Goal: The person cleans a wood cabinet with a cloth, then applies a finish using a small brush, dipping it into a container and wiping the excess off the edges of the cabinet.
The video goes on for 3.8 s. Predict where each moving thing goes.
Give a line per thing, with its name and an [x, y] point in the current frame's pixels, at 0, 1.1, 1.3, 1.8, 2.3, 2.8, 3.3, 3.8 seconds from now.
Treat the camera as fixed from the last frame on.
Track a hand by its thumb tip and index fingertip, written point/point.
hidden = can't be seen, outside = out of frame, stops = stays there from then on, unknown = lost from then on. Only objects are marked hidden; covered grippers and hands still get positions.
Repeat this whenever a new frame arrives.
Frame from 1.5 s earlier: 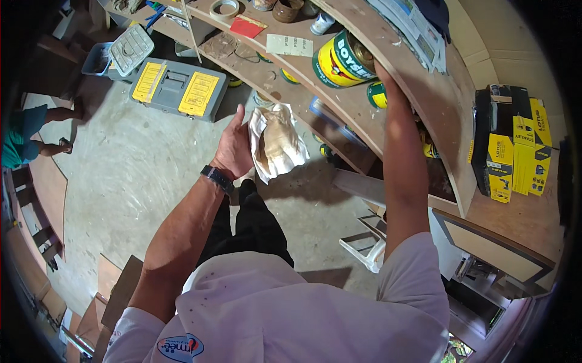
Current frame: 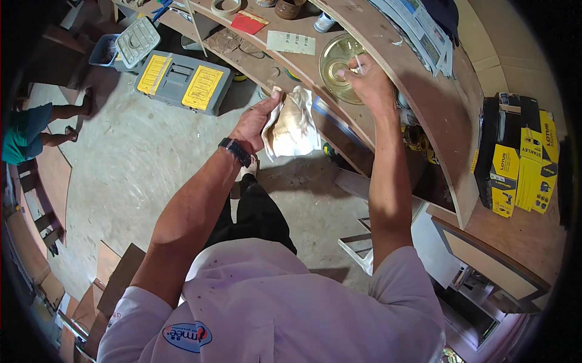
green and yellow Boysen can: [346, 68] [340, 85] [334, 87] [326, 93] [323, 94] [322, 94] [330, 90] [348, 66]
stained white cloth: [293, 125] [300, 130] [299, 136] [290, 143] [284, 146] [281, 146] [291, 136] [251, 123]
left hand: [276, 92]/[292, 96] [297, 115]/[303, 99] [294, 115]/[300, 103] [285, 125]/[290, 113] [281, 127]/[286, 115] [279, 128]/[284, 115] [287, 117]/[293, 104] [243, 107]/[246, 99]
right hand: [338, 70]/[351, 69] [326, 90]/[338, 91] [321, 95]/[329, 96] [309, 106]/[316, 107] [301, 113]/[307, 115] [299, 114]/[304, 116] [318, 102]/[324, 103] [376, 55]/[386, 55]

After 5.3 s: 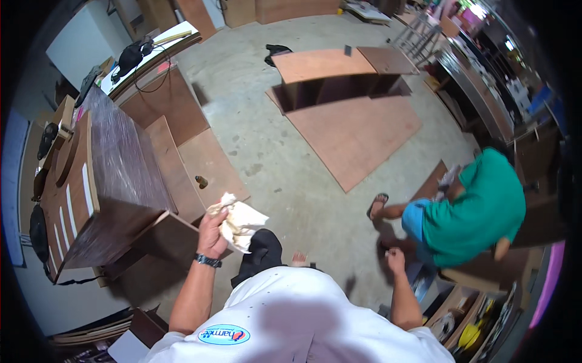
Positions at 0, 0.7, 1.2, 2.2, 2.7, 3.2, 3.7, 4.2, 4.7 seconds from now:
stained white cloth: [239, 222] [237, 21] [222, 7] outside outside outside outside [421, 1] [423, 5]
left hand: [232, 210]/[233, 198] [231, 17]/[232, 16] [218, 1]/[218, 2] outside outside outside outside outside/[420, 1] [421, 4]/[420, 4]
right hand: [393, 256]/[394, 257] [305, 154]/[306, 159] [292, 20]/[292, 21] outside/[346, 1] [359, 26]/[359, 27] [400, 15]/[400, 16] outside [423, 2]/[422, 2] [424, 5]/[423, 5]

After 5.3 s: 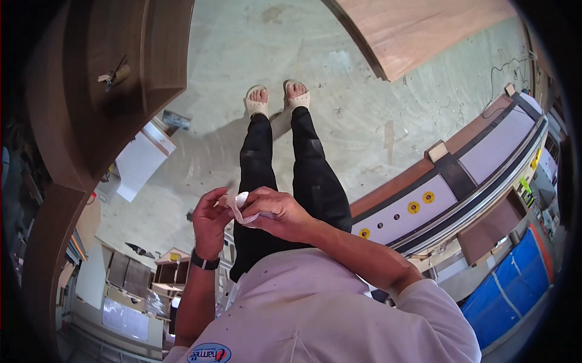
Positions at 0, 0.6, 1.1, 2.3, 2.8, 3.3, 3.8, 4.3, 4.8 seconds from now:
stained white cloth: [242, 208] [313, 177] [284, 57] [226, 10] outside outside outside outside outside
left hand: [234, 210]/[225, 188] [327, 214]/[326, 214] [240, 83]/[242, 83] outside outside outside outside stops
right hand: [250, 226]/[245, 219] [327, 159]/[325, 161] [303, 34]/[282, 34] outside/[230, 0] outside outside outside outside outside

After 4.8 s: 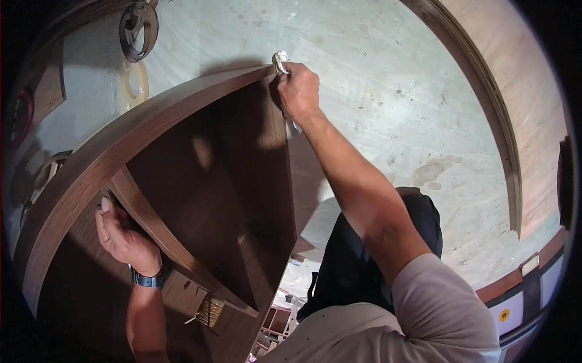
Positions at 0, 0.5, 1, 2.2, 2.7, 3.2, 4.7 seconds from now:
stained white cloth: [282, 68] [284, 76] [284, 72] [289, 120] [319, 182] [379, 268] [367, 260]
left hand: [103, 204]/[120, 218] [101, 209]/[117, 208] [101, 206]/[118, 215] [102, 202]/[118, 210] [106, 196]/[113, 184] [104, 176]/[112, 169] [257, 268]/[239, 269]
right hand: [285, 76]/[282, 71] [288, 71]/[285, 62] [287, 71]/[284, 63] [293, 110]/[288, 103] [315, 165]/[311, 162] [378, 254]/[361, 237] [343, 256]/[349, 242]

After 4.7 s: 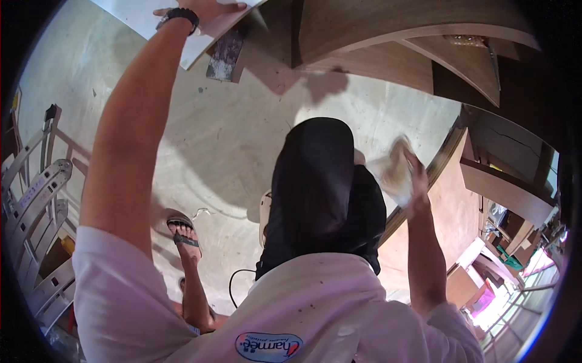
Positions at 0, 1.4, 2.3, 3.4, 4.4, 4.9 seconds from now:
stained white cloth: [397, 171] [275, 83] [273, 79] [266, 82] [276, 82] [276, 85]
left hand: [247, 9]/outside [239, 7]/outside [249, 8]/outside [234, 9]/outside [239, 5]/outside [240, 5]/outside
right hand: [405, 152]/[394, 149] [296, 71]/[296, 71] [298, 68]/[295, 65] [289, 70]/[286, 64] [300, 67]/[298, 62] [292, 73]/[288, 71]

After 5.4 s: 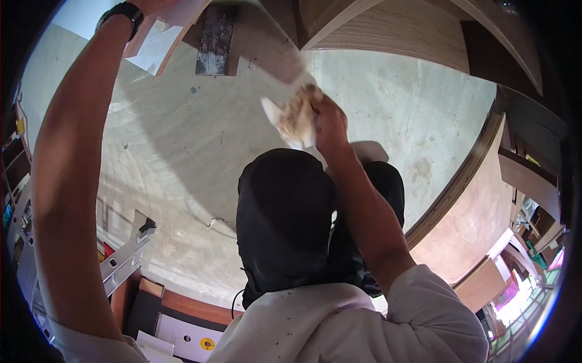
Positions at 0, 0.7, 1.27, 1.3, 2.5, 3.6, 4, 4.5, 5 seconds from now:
stained white cloth: [293, 116] [431, 228] [346, 235] [349, 233] [533, 192] [500, 13] hidden hidden hidden
small brown finish container with stick: hidden hidden hidden hidden hidden hidden hidden [469, 114] [376, 253]
left hand: outside [250, 52]/[234, 26] [330, 256]/[340, 238] [332, 258]/[343, 240] unknown
right hand: [317, 100]/[309, 93] [457, 228]/[457, 208] [382, 256]/[382, 244] [383, 254]/[384, 241] [539, 218]/[547, 198] unknown

